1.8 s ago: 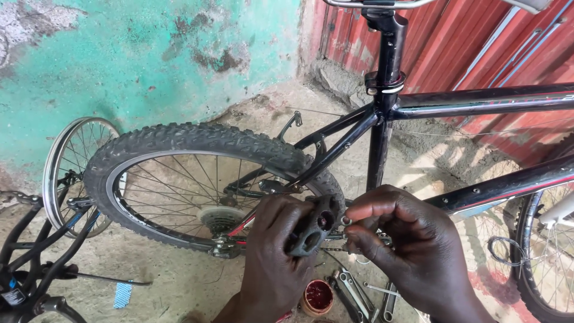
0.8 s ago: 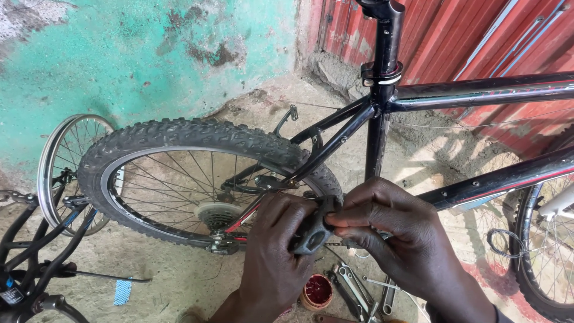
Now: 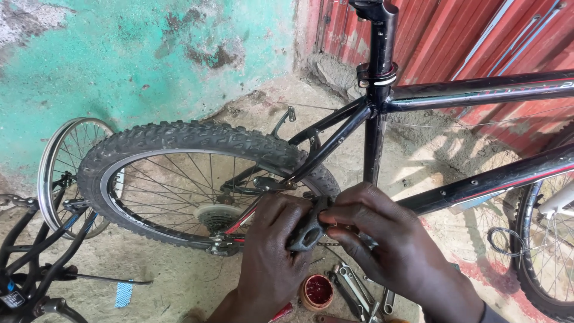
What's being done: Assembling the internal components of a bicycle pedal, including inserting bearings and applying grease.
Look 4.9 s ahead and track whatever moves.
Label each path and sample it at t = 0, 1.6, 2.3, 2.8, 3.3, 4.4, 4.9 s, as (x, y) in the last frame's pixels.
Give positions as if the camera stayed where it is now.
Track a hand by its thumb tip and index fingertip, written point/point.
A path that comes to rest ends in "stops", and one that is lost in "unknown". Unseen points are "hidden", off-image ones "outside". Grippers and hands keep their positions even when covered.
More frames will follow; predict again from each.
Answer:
black plastic bicycle pedal: (309, 227) (308, 264) (310, 270) (313, 275) (298, 254) (314, 245) (280, 230)
left hand: (320, 225)/(317, 210) (279, 273)/(290, 262) (291, 267)/(296, 268) (296, 291)/(300, 271) (304, 271)/(300, 259) (326, 257)/(322, 241) (268, 211)/(274, 210)
right hand: (331, 234)/(323, 217) outside/(308, 321) outside unknown

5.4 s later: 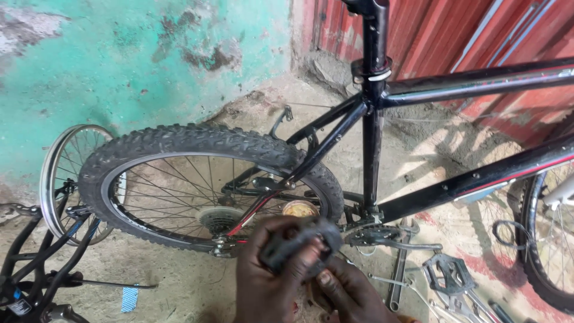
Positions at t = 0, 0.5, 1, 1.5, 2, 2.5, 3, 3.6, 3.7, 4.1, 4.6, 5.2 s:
black plastic bicycle pedal: (302, 244) (320, 270) (289, 248) (307, 263) (316, 275) (316, 272) (316, 269) (317, 271) stops
small metal cone nut: hidden hidden hidden (342, 238) (337, 250) (330, 264) (348, 251) stops
left hand: (315, 247)/(303, 227) (341, 278)/(329, 248) (313, 257)/(302, 238) (322, 272)/(316, 252) (332, 277)/(326, 256) (330, 274)/(321, 254) (327, 273)/(322, 253) (329, 274)/(324, 257) (329, 276)/(325, 258) (328, 274)/(327, 259) (332, 274)/(327, 258) (327, 277)/(328, 256)
right hand: (318, 276)/(311, 285) (315, 282)/(308, 261) (351, 253)/(340, 251) (347, 242)/(344, 234) (335, 261)/(333, 258) (334, 268)/(334, 265) (353, 251)/(350, 245) (345, 265)/(347, 246) (346, 266)/(347, 246) (358, 251)/(355, 251) (348, 265)/(351, 248) (354, 250)/(346, 251)

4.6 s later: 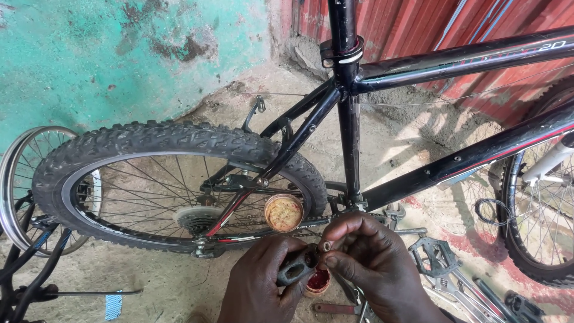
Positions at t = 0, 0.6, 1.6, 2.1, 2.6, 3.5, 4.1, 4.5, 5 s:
black plastic bicycle pedal: (299, 266) (301, 265) (301, 262) (301, 264) (302, 264) (293, 241) (292, 239) (298, 242) (303, 246)
small metal cone nut: (326, 246) (328, 244) (314, 253) (313, 256) (316, 255) hidden hidden hidden (293, 242)
left hand: (312, 268)/(307, 251) (307, 271)/(307, 249) (313, 269)/(308, 243) (312, 270)/(309, 245) (318, 269)/(310, 246) (302, 242)/(283, 232) (297, 243)/(279, 232) (307, 248)/(287, 238) (307, 253)/(295, 234)
right hand: (326, 258)/(329, 240) (334, 242)/(326, 242) (320, 260)/(319, 255) (321, 260)/(314, 255) (326, 255)/(318, 250) (309, 260)/(302, 265) (307, 266)/(304, 275) (316, 262)/(307, 282) (309, 252)/(294, 257)

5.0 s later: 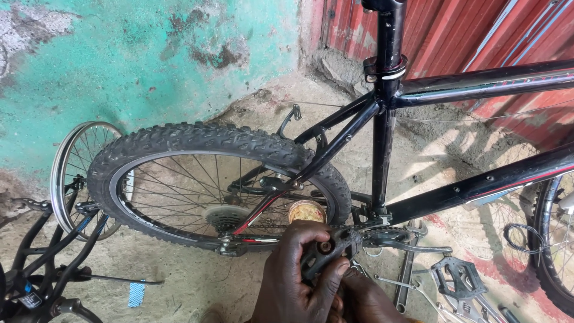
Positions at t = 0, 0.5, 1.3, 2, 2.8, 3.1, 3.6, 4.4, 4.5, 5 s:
black plastic bicycle pedal: (330, 253) (326, 249) (322, 248) stops
left hand: (339, 259)/(328, 239) (330, 248)/(316, 252) (326, 248)/(310, 241) (323, 245)/(308, 240) (320, 244)/(305, 236) (321, 243)/(305, 236) (320, 244)/(305, 234) (322, 244)/(306, 233) (321, 244)/(305, 232) (323, 246)/(307, 239)
right hand: (333, 260)/(317, 263) (339, 263)/(331, 292) (339, 269)/(326, 283) (338, 268)/(326, 278) (331, 278)/(321, 252) (338, 268)/(325, 272) (337, 267)/(324, 270) (331, 278)/(323, 255) (330, 277)/(323, 263) (338, 265)/(326, 279)

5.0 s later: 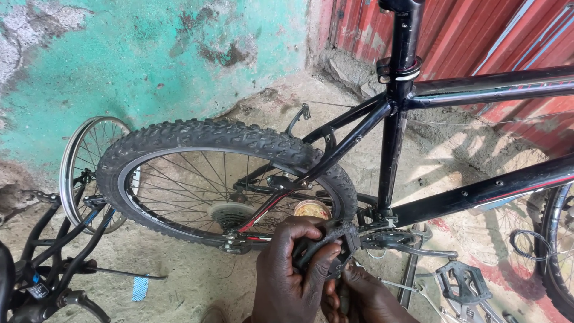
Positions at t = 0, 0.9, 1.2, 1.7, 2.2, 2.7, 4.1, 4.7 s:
black plastic bicycle pedal: (328, 246) (333, 248) (334, 249) (335, 249) (330, 247) (328, 246) (335, 251) (337, 254)
right hand: (344, 266)/(332, 279) (341, 260)/(342, 288) (337, 272)/(353, 298) (334, 267)/(349, 302) (344, 271)/(330, 274) (337, 277)/(326, 258) (337, 263)/(335, 281) (337, 266)/(346, 295)

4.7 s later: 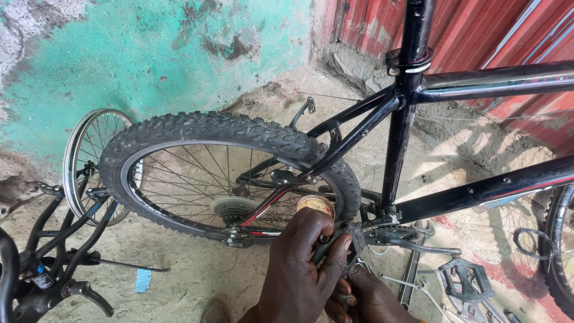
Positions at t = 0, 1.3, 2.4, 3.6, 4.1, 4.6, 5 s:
black plastic bicycle pedal: (341, 248) (348, 230) (347, 232) (354, 239) (354, 238) (351, 231) (349, 227)
left hand: (345, 237)/(329, 238) (326, 222)/(332, 219) (314, 221)/(321, 223) (327, 238)/(320, 234) (329, 238)/(324, 229) (322, 227)/(319, 225) (320, 224)/(321, 224)
right hand: (340, 260)/(349, 289) (371, 235)/(361, 262) (394, 238)/(384, 241) (384, 240)/(378, 233) (383, 241)/(379, 230) (384, 239)/(378, 228) (384, 235)/(378, 228)

